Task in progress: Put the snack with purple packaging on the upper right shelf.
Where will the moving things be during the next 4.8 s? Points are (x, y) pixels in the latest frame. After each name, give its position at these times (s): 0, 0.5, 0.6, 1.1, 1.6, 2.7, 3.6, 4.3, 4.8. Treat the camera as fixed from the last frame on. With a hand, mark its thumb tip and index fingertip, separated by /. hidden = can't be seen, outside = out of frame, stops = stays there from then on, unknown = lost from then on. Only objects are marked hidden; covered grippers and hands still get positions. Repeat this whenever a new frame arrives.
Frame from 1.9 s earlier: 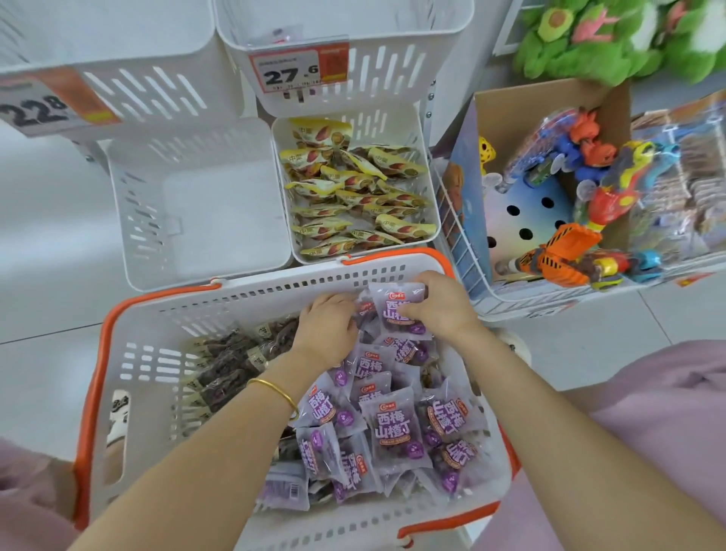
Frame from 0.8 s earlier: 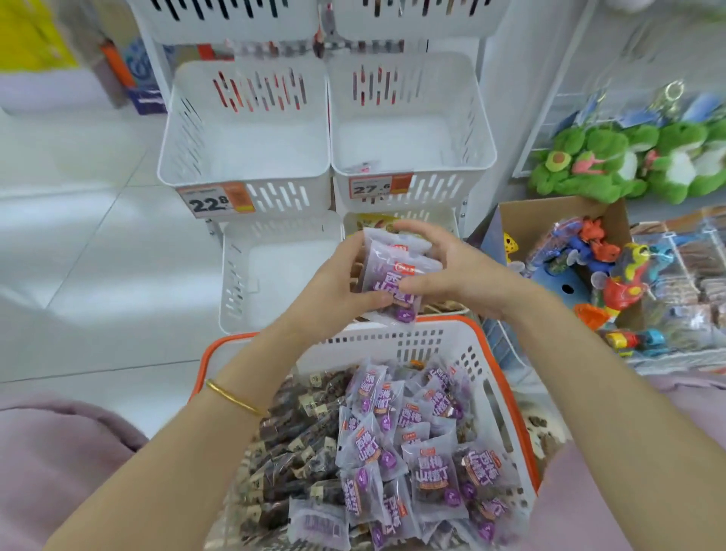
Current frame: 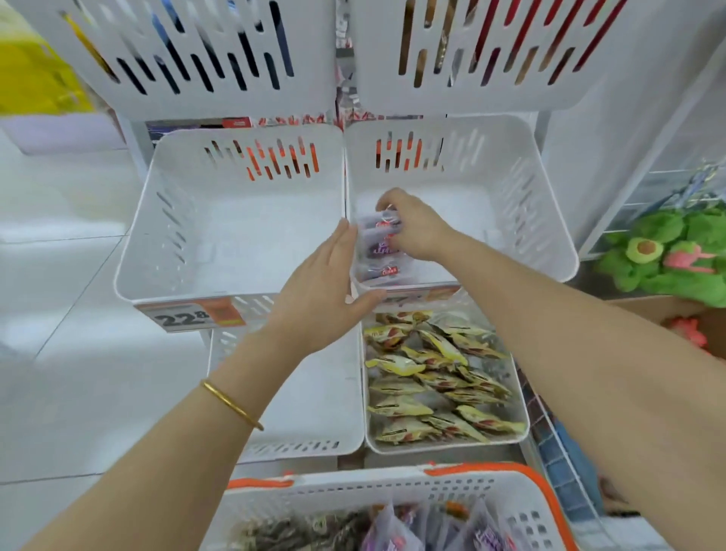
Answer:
bunch of purple snack packets: hidden hidden hidden hidden hidden (408, 541) (413, 546) (465, 217) (376, 222)
left hand: (384, 284)/(355, 214) (364, 277)/(350, 214) (363, 275)/(351, 213) (381, 392)/(383, 325) outside/(387, 511) (381, 539)/(376, 499) outside/(404, 514) (390, 269)/(365, 198) (379, 245)/(360, 190)
right hand: (392, 239)/(380, 212) (379, 241)/(374, 210) (385, 239)/(376, 208) (459, 340)/(436, 274) outside outside/(430, 501) outside/(422, 473) (459, 233)/(464, 181) (376, 213)/(372, 193)

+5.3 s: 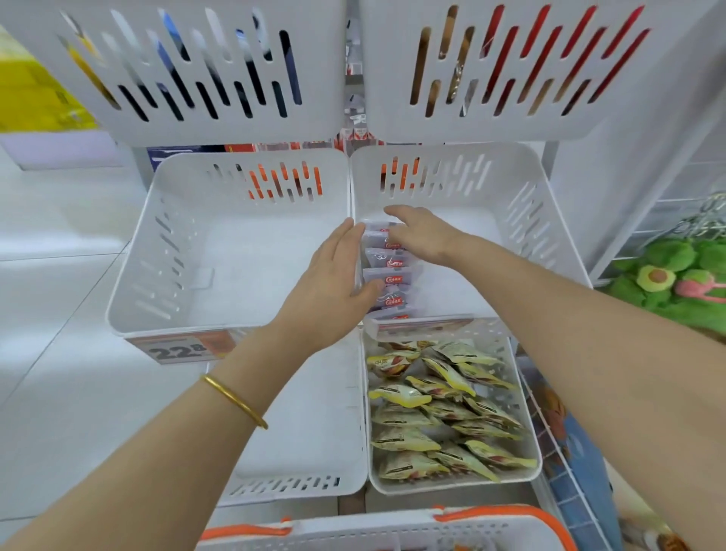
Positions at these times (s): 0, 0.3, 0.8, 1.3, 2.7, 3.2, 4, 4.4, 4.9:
bunch of purple snack packets: hidden hidden hidden hidden outside outside (437, 194) (383, 217) (385, 215)
left hand: (378, 272)/(363, 215) (395, 425)/(399, 359) outside outside outside outside (378, 233)/(370, 187) (373, 243)/(368, 195) (374, 256)/(371, 210)
right hand: (387, 229)/(384, 206) (448, 358)/(434, 298) outside outside outside outside/(451, 506) (451, 197)/(439, 172) (388, 213)/(379, 194) (417, 213)/(409, 185)

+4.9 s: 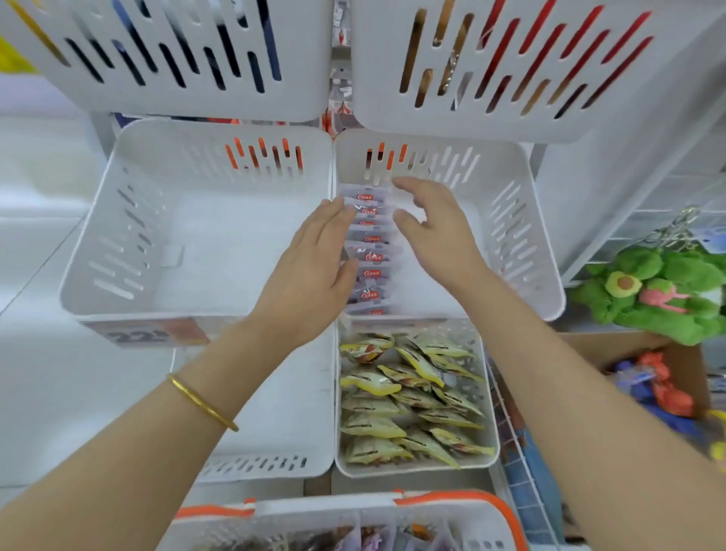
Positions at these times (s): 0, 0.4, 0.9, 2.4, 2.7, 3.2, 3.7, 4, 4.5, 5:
bunch of purple snack packets: hidden hidden hidden outside outside (441, 289) (418, 172) (430, 178) (418, 171) (387, 170)
purple snack packet: hidden hidden hidden outside outside (469, 305) (419, 184) (430, 191) (427, 180) (405, 188)
left hand: (352, 251)/(352, 202) outside outside outside outside (426, 350)/(389, 221) (367, 214)/(361, 175) (374, 212)/(370, 176) (377, 211)/(375, 187) (376, 212)/(374, 187)
right hand: (399, 208)/(394, 177) outside outside outside outside (454, 327)/(473, 245) (428, 190)/(433, 148) (438, 195)/(441, 155) (427, 184)/(426, 143) (409, 193)/(412, 158)

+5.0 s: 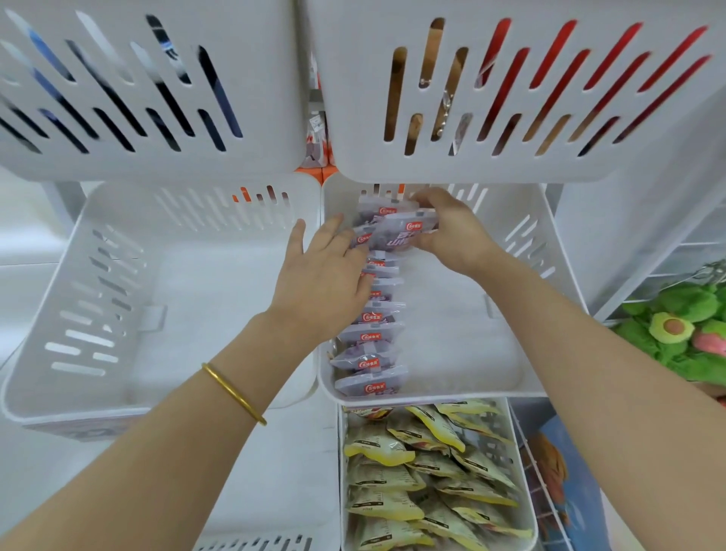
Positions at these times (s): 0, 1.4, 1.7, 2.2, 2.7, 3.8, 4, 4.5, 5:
bunch of purple snack packets: (383, 212) (362, 230) stops
purple snack packet: (405, 229) (451, 286) (435, 378) (442, 391) hidden hidden hidden hidden hidden
bunch of purple snack packets: hidden hidden hidden hidden hidden outside outside outside (452, 342)
left hand: (371, 263)/(369, 233) (366, 275)/(370, 226) (378, 340)/(383, 297) (377, 371)/(385, 327) outside outside outside outside/(480, 376) (342, 355)/(366, 314)
right hand: (410, 236)/(411, 196) (472, 286)/(456, 266) (440, 369)/(425, 353) (457, 349)/(451, 346) outside outside outside outside (447, 319)/(448, 274)

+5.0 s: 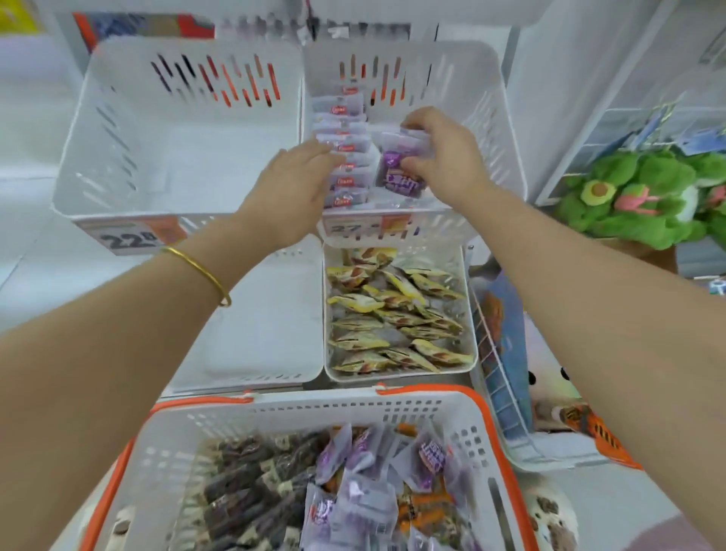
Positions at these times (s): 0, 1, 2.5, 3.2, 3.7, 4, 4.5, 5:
bunch of purple snack packets: (403, 164) (389, 191) hidden (396, 188) stops
bunch of purple snack packets: hidden hidden hidden (361, 531) (433, 348) (399, 331) (413, 339) (432, 269)
left hand: (318, 179)/(338, 152) (342, 184)/(355, 162) outside (372, 445)/(371, 449) (415, 345)/(392, 318) (366, 310)/(355, 275) (371, 285)/(364, 250) (422, 257)/(397, 144)
right hand: (405, 162)/(407, 125) (395, 187)/(390, 166) outside/(416, 528) (359, 516)/(382, 425) (420, 331)/(423, 305) (451, 301)/(430, 302) (466, 284)/(442, 287) (422, 238)/(430, 185)

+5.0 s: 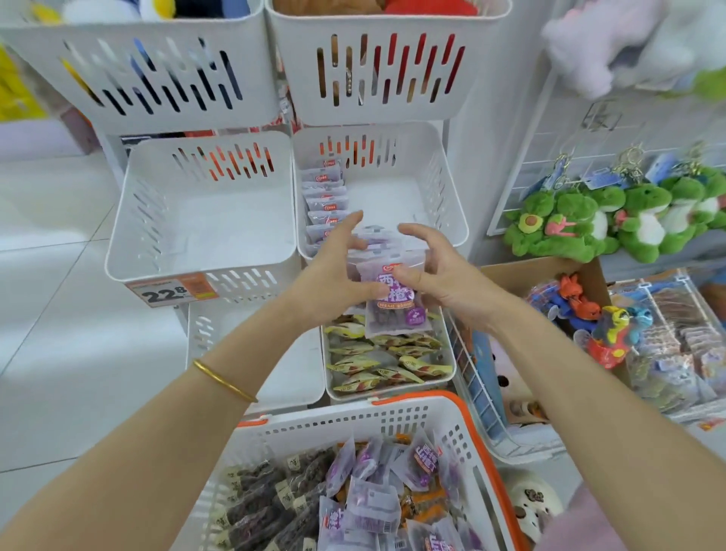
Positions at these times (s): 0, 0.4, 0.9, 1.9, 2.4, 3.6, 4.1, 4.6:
bunch of purple snack packets: (394, 291) (391, 178) (371, 207) (361, 207) stops
purple snack packet: hidden hidden hidden hidden hidden (361, 532) (322, 498) (350, 479)
purple snack packet: (439, 542) (439, 542) (439, 542) (439, 542) (439, 542) (415, 522) (407, 485) (388, 508)
left hand: (390, 284)/(366, 209) (365, 216)/(348, 168) (344, 216)/(340, 187) (350, 220)/(344, 191) (345, 314)/(343, 288) (341, 534)/(350, 511) (313, 451)/(293, 481) (349, 463)/(344, 450)
right hand: (388, 271)/(391, 234) (392, 189)/(388, 151) (378, 202)/(370, 185) (380, 178)/(380, 198) (429, 265)/(386, 285) (419, 520)/(414, 492) (405, 463)/(426, 482) (367, 480)/(381, 480)

